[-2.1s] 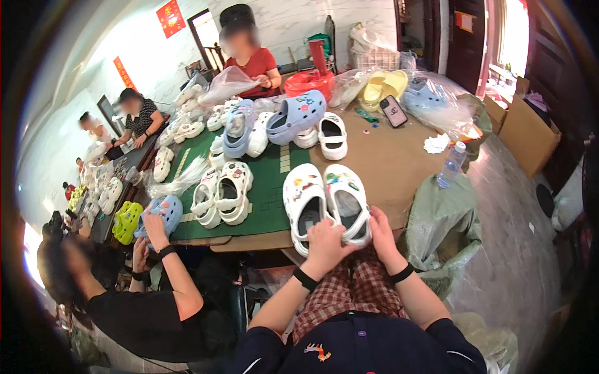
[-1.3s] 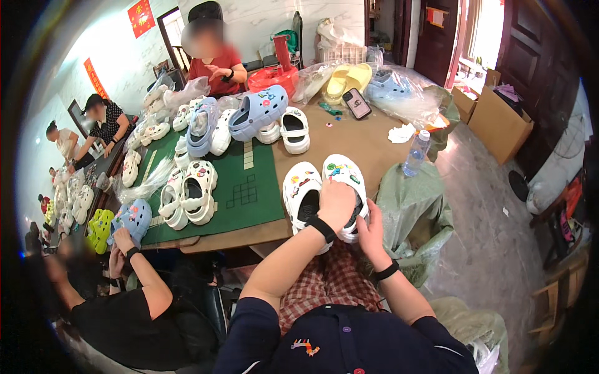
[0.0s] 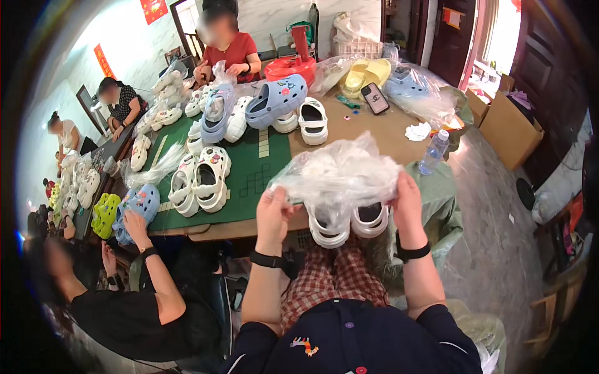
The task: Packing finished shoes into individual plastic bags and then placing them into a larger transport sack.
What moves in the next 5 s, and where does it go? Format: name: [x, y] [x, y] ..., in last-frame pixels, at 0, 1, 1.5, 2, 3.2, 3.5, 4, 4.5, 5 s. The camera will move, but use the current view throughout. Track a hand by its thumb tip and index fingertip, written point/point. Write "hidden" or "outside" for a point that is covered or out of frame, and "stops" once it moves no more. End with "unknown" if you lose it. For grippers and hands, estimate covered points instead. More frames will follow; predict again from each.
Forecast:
white clog with colorful charms: [328, 210] [328, 210] [328, 210] [328, 210] [366, 209] [397, 243] [360, 248] [355, 256] [357, 251]
white clog with colorful charms: [370, 204] [370, 204] [370, 204] [363, 189] [399, 190] [425, 220] [380, 215] stops
clear plastic bag: [339, 175] [324, 175] [308, 174] [269, 183] [277, 180] [297, 166] [320, 162] [377, 165] [380, 165]
left hand: [280, 190]/[286, 187] [301, 219]/[266, 198] [263, 216]/[257, 207] [269, 213]/[262, 203] [288, 209]/[286, 196] [314, 187]/[320, 174] [338, 193]/[346, 184] [354, 213]/[364, 203] [335, 201]/[320, 180]
right hand: [400, 173]/[389, 175] [359, 183]/[359, 179] [355, 171]/[351, 164] [350, 190]/[355, 182] [401, 202]/[396, 201] [427, 220]/[414, 213] [389, 231]/[379, 223] [378, 237]/[380, 239] [387, 238]/[385, 237]

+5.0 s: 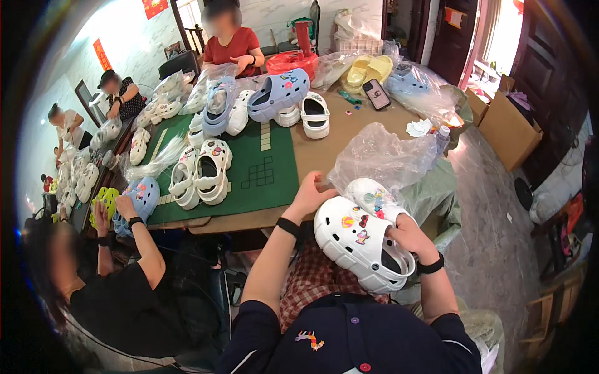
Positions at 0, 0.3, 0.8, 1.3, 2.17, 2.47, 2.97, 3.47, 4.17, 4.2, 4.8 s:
white clog with colorful charms: [360, 243] [366, 240] [352, 238] [342, 226] [320, 174] stops
white clog with colorful charms: [382, 210] [383, 202] [378, 203] [369, 196] [366, 189] [368, 185] [361, 176] stops
clear plastic bag: [382, 159] [379, 160] [337, 169] [331, 167] [330, 157] [331, 156] [341, 180] [341, 184] [336, 188] stops
left hand: [336, 194]/[322, 174] [331, 185]/[329, 182] [340, 212]/[346, 201] [327, 218]/[325, 212] [366, 256]/[372, 242] [366, 234]/[380, 220] [370, 235]/[376, 216] [296, 218]/[292, 209] [331, 258]/[333, 253] [338, 258]/[342, 252] [366, 225]/[371, 216]
right hand: [389, 231]/[387, 231] [395, 227]/[387, 220] [373, 223]/[379, 224] [362, 213]/[367, 216] [389, 203]/[391, 190] [387, 201]/[391, 196] [391, 237]/[393, 239] [327, 254]/[325, 245] [350, 250]/[346, 244] [355, 245]/[349, 245] [359, 248]/[357, 251]

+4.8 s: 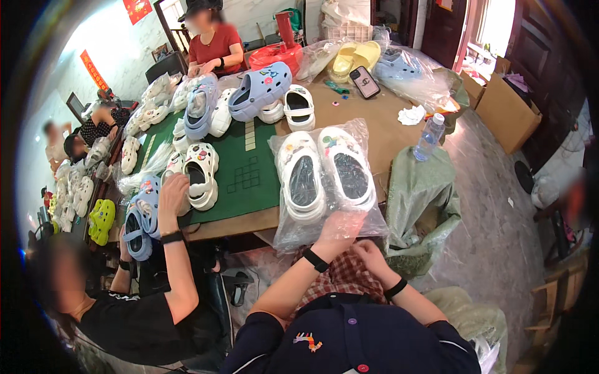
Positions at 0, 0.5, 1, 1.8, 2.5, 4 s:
white clog with colorful charms: [301, 176] [301, 176] [301, 176] [301, 176] [301, 176] [303, 200]
white clog with colorful charms: [347, 169] [347, 169] [347, 169] [347, 169] [353, 174] [350, 194]
clear plastic bag: [327, 185] [324, 185] [329, 189] [325, 186] [328, 188] [329, 203]
left hand: [359, 223]/[364, 213] [352, 218]/[359, 208] [333, 208]/[332, 196] [334, 233]/[340, 224] [333, 248]/[327, 227] [328, 255]/[321, 239]
right hand: [353, 245]/[352, 248] [354, 248]/[355, 250] [340, 269]/[340, 268] [326, 217]/[331, 193] [357, 211]/[377, 193] [360, 235]/[360, 221]

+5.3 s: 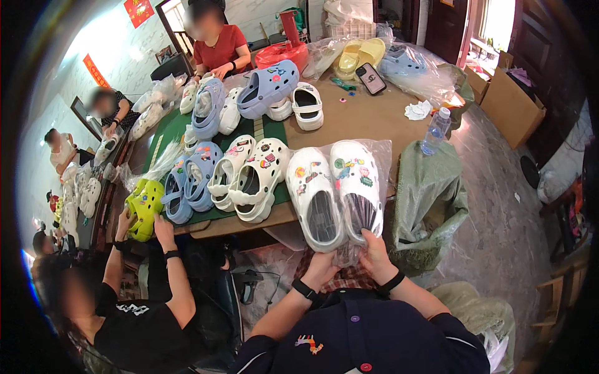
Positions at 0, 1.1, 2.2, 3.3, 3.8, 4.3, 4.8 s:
white clog with colorful charms: [314, 198] [313, 197] [312, 198] [470, 235] [413, 232] [423, 235] [423, 235]
white clog with colorful charms: [358, 190] [355, 186] [357, 180] [488, 239] [423, 226] [431, 238] [431, 238]
clear plastic bag: [339, 199] [334, 200] [334, 196] [480, 236] [422, 226] [428, 235] [428, 235]
green woven sack: [430, 204] [430, 204] [430, 204] [426, 195] [441, 196] [425, 207] [432, 205]
left hand: [340, 245]/[343, 237] [329, 235]/[316, 225] [310, 220]/[312, 216] [396, 230]/[381, 219] [390, 233]/[388, 228] [384, 233]/[383, 227] [392, 236]/[385, 228]
right hand: [363, 230]/[360, 221] [366, 219]/[391, 200] [336, 208]/[350, 197] [455, 250]/[451, 245] [414, 232]/[413, 232] [451, 245]/[451, 247] [457, 221]/[459, 218]

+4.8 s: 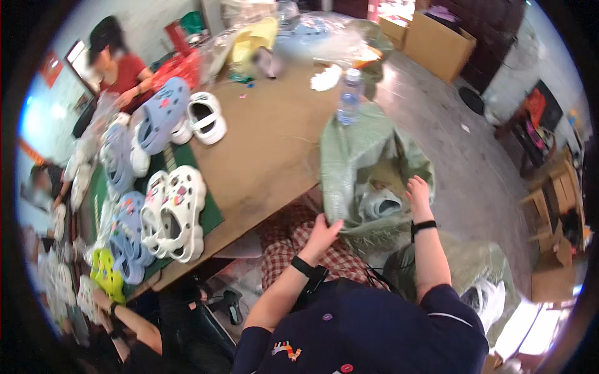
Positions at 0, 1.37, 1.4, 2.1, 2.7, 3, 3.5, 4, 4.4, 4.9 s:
green woven sack: [374, 176] [323, 246] stops
white clog with pink charms: [156, 213] [187, 196] [194, 192] [249, 182] [246, 182] [245, 184] [225, 197] [190, 224] stops
white clog with pink charms: [184, 213] [224, 189] [232, 184] [293, 156] stops
printed translucent plastic bag: hidden [190, 197] [198, 192] [269, 178] [274, 174] [273, 174] [237, 183] [228, 197] [262, 200] [248, 212]
left hand: [341, 220]/[332, 212] [218, 226]/[194, 217] [227, 225]/[202, 216] [258, 184]/[253, 172] [262, 177]/[261, 173] [269, 179]/[267, 179] [214, 192]/[212, 182] [220, 227]/[215, 226] [272, 252]/[240, 236] [201, 231]/[211, 220]
right hand: [410, 179]/[413, 175] [238, 214]/[247, 201] [247, 212]/[256, 199] [292, 198]/[291, 175] [276, 203]/[286, 161] [277, 201]/[289, 157] [277, 200]/[289, 157] [305, 185]/[303, 156] [284, 197]/[276, 184] [307, 180]/[298, 177]

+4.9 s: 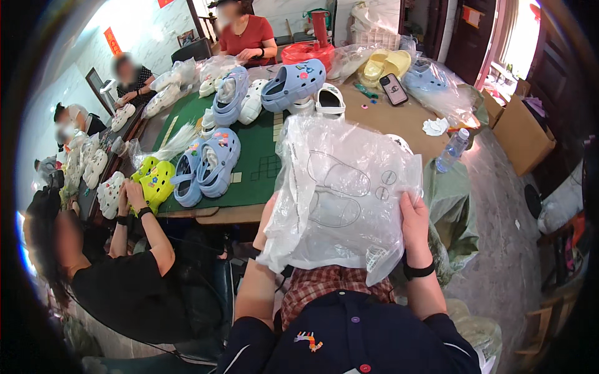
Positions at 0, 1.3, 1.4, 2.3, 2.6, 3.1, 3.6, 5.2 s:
white clog with pink charms: [343, 171] [343, 171] [343, 171] [343, 171] [348, 174] [394, 203] [429, 208] [365, 239]
white clog with pink charms: [401, 145] [401, 145] [401, 145] [385, 145] [367, 148] [416, 176] [455, 200] [390, 200]
printed translucent plastic bag: [342, 198] [315, 182] [312, 180] [288, 177] [291, 176] [296, 173] [340, 175] [342, 166]
left hand: [288, 194]/[300, 190] [338, 235]/[319, 192] [319, 230]/[310, 192] [281, 222]/[285, 209] [295, 225]/[294, 201] [306, 217]/[314, 202] [349, 212]/[350, 198] [318, 208]/[314, 198]
right hand: [403, 194]/[395, 190] [357, 191]/[351, 183] [344, 198]/[341, 190] [380, 161]/[382, 159] [357, 166]/[367, 159] [412, 193]/[418, 189] [442, 219]/[435, 204] [387, 223]/[394, 218]

